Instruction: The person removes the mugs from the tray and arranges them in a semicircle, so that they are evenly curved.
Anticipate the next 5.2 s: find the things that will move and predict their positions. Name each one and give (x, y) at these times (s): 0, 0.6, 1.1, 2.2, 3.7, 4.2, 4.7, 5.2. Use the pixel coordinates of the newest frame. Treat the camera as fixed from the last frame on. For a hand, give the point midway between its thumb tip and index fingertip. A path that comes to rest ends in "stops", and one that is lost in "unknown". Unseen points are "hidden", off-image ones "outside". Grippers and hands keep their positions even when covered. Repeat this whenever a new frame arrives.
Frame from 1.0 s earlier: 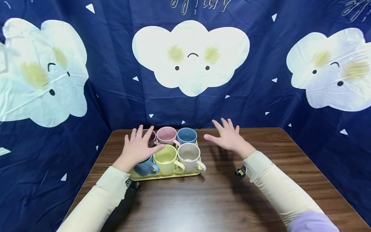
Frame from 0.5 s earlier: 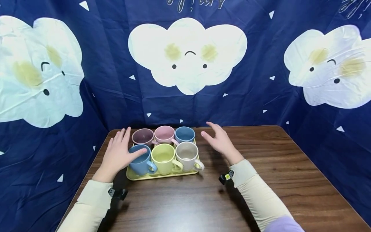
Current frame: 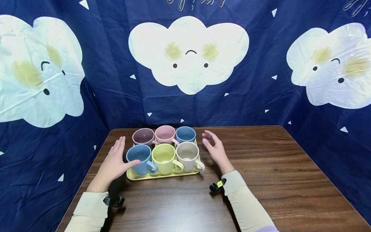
blue mug: (185, 135) (185, 135) (185, 135) (191, 135) (218, 136) (221, 134) (222, 130) (221, 126)
left hand: (126, 149) (130, 161) (134, 168) stops
right hand: (199, 136) (192, 144) (191, 148) (196, 146) (223, 143) (227, 141) (228, 137) (226, 132)

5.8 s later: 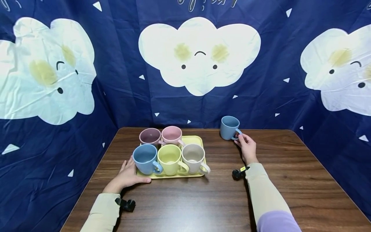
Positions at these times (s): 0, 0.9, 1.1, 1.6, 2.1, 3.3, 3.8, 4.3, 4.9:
beige mug: (193, 158) (193, 158) (193, 158) (193, 158) (193, 158) (197, 159) (209, 154) (224, 151) (237, 150)
right hand: (235, 134) (224, 148) (216, 153) (206, 162) (200, 170) (208, 161) (221, 157) (235, 154) (248, 153)

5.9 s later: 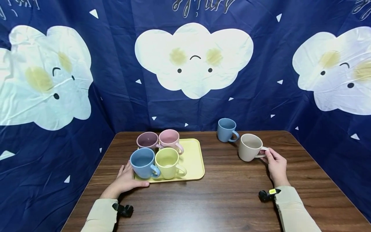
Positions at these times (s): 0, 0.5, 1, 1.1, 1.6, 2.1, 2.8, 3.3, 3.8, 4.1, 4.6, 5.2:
beige mug: (250, 147) (252, 142) (250, 137) (249, 136) (246, 133) stops
right hand: (261, 149) (263, 145) (259, 139) (259, 138) (255, 134) (255, 133) (258, 124) (235, 124) (202, 138) (188, 142) (174, 149) (176, 149)

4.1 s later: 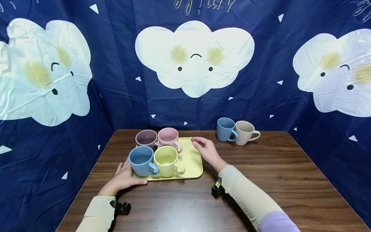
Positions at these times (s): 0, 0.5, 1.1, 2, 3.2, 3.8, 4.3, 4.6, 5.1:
pink mug: (168, 137) (168, 137) (170, 138) (180, 145) (218, 140) (238, 142) (248, 145) (252, 146) (256, 145)
right hand: (187, 141) (172, 148) (175, 147) (188, 144) (227, 141) (249, 142) (259, 145) (264, 147) (267, 147)

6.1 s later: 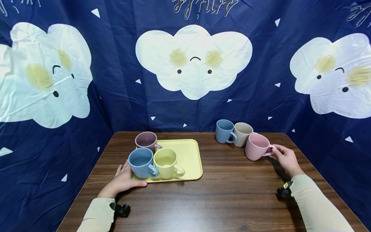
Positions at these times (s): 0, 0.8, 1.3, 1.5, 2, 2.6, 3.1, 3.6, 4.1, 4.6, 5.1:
yellow-green mug: (166, 163) (166, 163) (166, 163) (166, 163) (166, 163) (166, 163) (166, 163) (166, 164) (168, 164) (181, 162) (203, 159)
right hand: (267, 147) (268, 145) (261, 132) (249, 130) (214, 135) (186, 154) (172, 168) (172, 173) (177, 169) (190, 165) (213, 161)

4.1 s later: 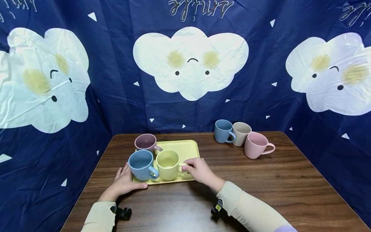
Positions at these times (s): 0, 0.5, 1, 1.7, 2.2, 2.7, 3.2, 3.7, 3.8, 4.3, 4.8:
yellow-green mug: (168, 165) (181, 163) (203, 159) (225, 157) (235, 160) (245, 161) (251, 162) (256, 162) (257, 162) stops
right hand: (177, 170) (190, 165) (212, 161) (235, 160) (246, 162) (255, 163) (262, 164) (268, 163) (269, 163) stops

